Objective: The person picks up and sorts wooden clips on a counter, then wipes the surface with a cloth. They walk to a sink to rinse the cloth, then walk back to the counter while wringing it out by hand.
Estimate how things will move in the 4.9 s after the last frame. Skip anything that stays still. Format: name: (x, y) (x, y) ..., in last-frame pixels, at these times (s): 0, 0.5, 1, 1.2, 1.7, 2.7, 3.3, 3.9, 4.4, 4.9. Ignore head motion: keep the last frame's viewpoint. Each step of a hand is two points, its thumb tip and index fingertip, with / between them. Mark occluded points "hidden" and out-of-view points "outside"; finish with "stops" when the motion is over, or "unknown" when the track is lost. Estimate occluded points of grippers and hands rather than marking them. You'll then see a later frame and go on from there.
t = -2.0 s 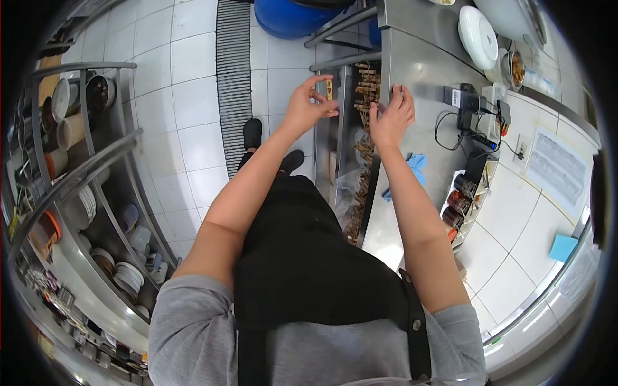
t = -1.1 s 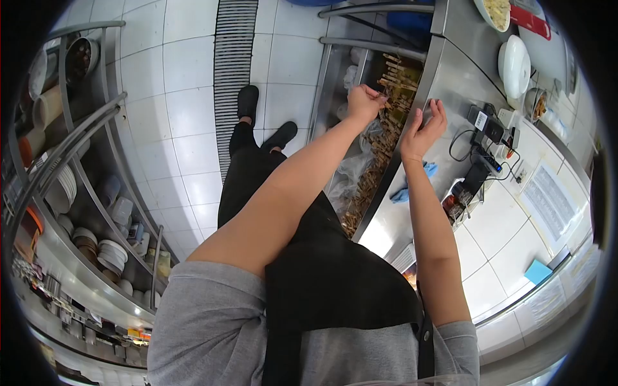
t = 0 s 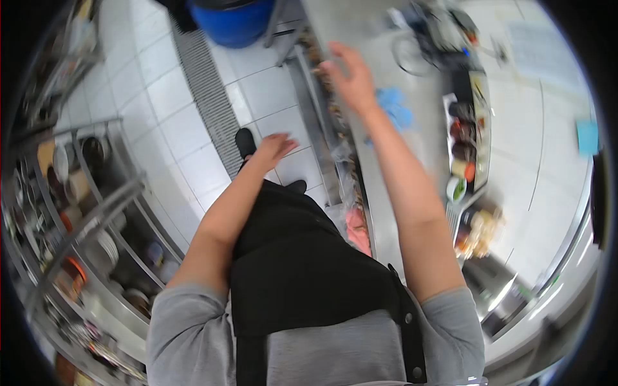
wooden clip: hidden (432, 253) (437, 249) (427, 242) (378, 207) (322, 127) (339, 114) hidden hidden hidden
wooden clip: hidden hidden hidden (421, 253) (421, 253) (421, 253) (421, 253) (421, 253) (426, 252) (403, 237)
left hand: (287, 140)/(289, 136) (322, 207)/(318, 208) (411, 265)/(411, 257) (413, 244)/(420, 229) (374, 206)/(377, 189) (316, 129)/(310, 131) (335, 114)/(332, 115) (298, 158)/(297, 156) (314, 213)/(311, 211) (395, 238)/(401, 224)
right hand: (327, 69)/(332, 52) (430, 253)/(438, 247) (435, 252)/(438, 249) (426, 247)/(431, 245) (377, 213)/(385, 211) (355, 183)/(378, 169) (358, 184)/(381, 169) (411, 221)/(423, 214) (427, 257)/(429, 253) (401, 243)/(409, 243)

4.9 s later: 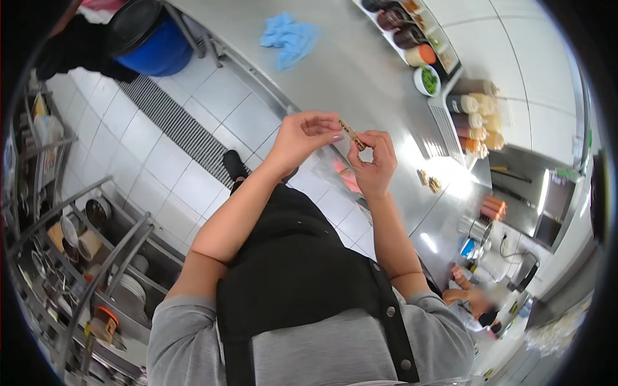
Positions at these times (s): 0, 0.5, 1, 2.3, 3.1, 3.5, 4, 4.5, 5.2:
wooden clip: (351, 134) (263, 123) (250, 110) (288, 131) (301, 150) (299, 141) hidden hidden hidden
wooden clip: (422, 178) (422, 178) (422, 178) (422, 178) (422, 178) (422, 178) (422, 178) (422, 178) (335, 154)
left hand: (335, 137)/(338, 120) (243, 108)/(249, 102) (235, 105)/(237, 105) (279, 132)/(276, 133) (293, 156)/(290, 156) (291, 147)/(288, 149) (298, 138)/(298, 138) (261, 197)/(261, 201) (307, 166)/(309, 163)
right hand: (354, 143)/(360, 136) (261, 137)/(266, 120) (308, 93)/(324, 76) (308, 96)/(319, 81) (313, 128)/(318, 127) (311, 133)/(319, 124) (309, 152)/(316, 134) (425, 187)/(431, 179) (319, 172)/(316, 166)

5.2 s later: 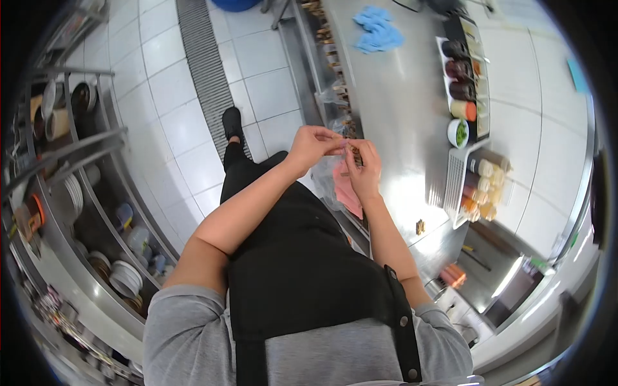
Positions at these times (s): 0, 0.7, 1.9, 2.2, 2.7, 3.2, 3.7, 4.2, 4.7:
wooden clip: (353, 152) (255, 80) (280, 84) (301, 81) (329, 67) (337, 65) hidden hidden hidden
wooden clip: (418, 229) (418, 229) (418, 229) (418, 229) (418, 229) (418, 229) (418, 229) (420, 219) (403, 173)
wooden clip: (422, 227) (422, 227) (422, 227) (422, 227) (422, 227) (422, 227) (422, 227) (423, 220) (406, 177)
left hand: (341, 139)/(342, 139) (227, 69)/(232, 73) (258, 68)/(260, 73) (278, 63)/(278, 69) (306, 54)/(305, 57) (320, 53)/(319, 56) (273, 102)/(275, 107) (314, 142)/(314, 148) (404, 162)/(401, 159)
right hand: (349, 151)/(350, 143) (315, 48)/(342, 44) (321, 57)/(342, 57) (324, 53)/(336, 54) (330, 60)/(339, 61) (327, 64)/(337, 66) (365, 179)/(380, 160) (419, 225)/(426, 220) (399, 178)/(410, 166)

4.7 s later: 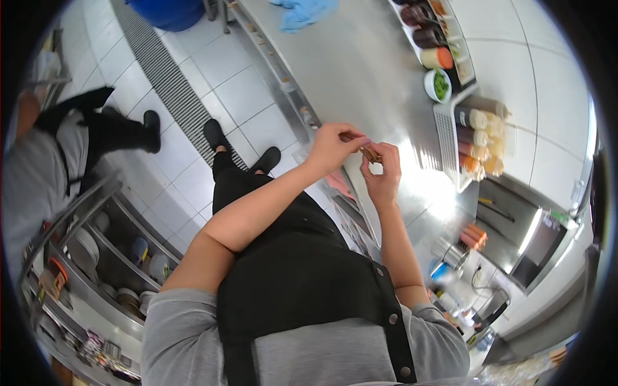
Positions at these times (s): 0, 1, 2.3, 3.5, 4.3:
wooden clip: (369, 152) (253, 125) (320, 173) (321, 166) hidden
wooden clip: (374, 155) hidden hidden hidden (308, 206)
left hand: (365, 140)/(364, 136) (260, 116)/(261, 119) (320, 165)/(318, 165) (321, 157)/(320, 157) (304, 185)/(306, 182)
right hand: (367, 158)/(374, 142) (314, 175)/(314, 176) (337, 167)/(341, 166) (337, 159)/(344, 164) (348, 166)/(308, 160)

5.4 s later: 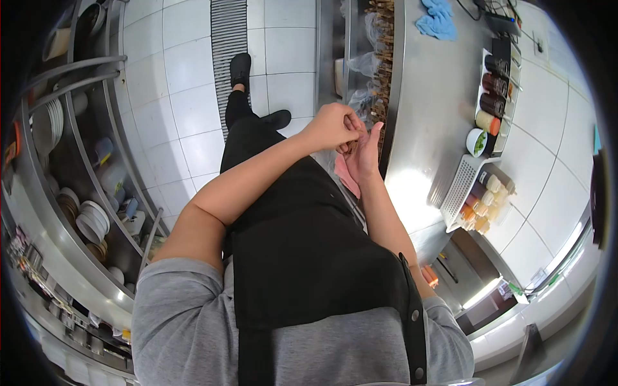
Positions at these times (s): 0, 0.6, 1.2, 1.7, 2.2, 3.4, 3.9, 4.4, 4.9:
wooden clip: (349, 146) (321, 65) (305, 52) (377, 26) (381, 32) hidden hidden hidden hidden
blue cloth: (436, 18) (436, 18) (436, 18) (436, 18) (436, 18) (449, 90) (437, 177) (479, 38) (453, 56)
left hand: (359, 135)/(353, 130) (324, 56)/(314, 53) (305, 43)/(297, 41) (364, 17)/(358, 17) (373, 25)/(367, 24) (217, 14)/(220, 10) (187, 48)/(182, 51) (298, 9)/(292, 7) (206, 74)/(200, 73)
right hand: (382, 122)/(346, 112) (364, 29)/(389, 33) (385, 30)/(394, 29) (381, 32)/(385, 41) (377, 32)/(382, 41) (448, 89)/(462, 92) (445, 160)/(451, 169) (485, 32)/(497, 43) (454, 63)/(466, 57)

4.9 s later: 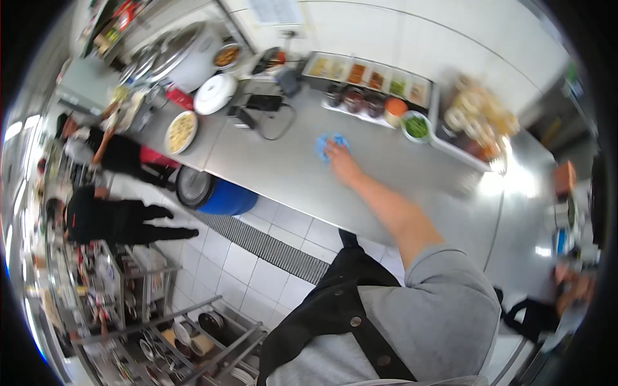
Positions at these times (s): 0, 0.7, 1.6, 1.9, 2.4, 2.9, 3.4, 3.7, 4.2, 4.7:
blue cloth: (332, 147) (503, 273) (446, 374) outside outside outside (529, 378) (531, 368) (563, 326) hidden
left hand: (296, 314)/(294, 314) (315, 315)/(314, 315) (444, 315)/(440, 313) (482, 315)/(482, 308) (506, 373)/(507, 369) (517, 365)/(518, 360) (532, 355)/(531, 353) (551, 335)/(550, 332) (564, 304)/(563, 306) (567, 287)/(566, 287)
right hand: (332, 162)/(325, 148) (496, 284)/(505, 275) outside outside outside outside (527, 381)/(528, 379) (536, 372)/(536, 370) (550, 351)/(549, 351) unknown

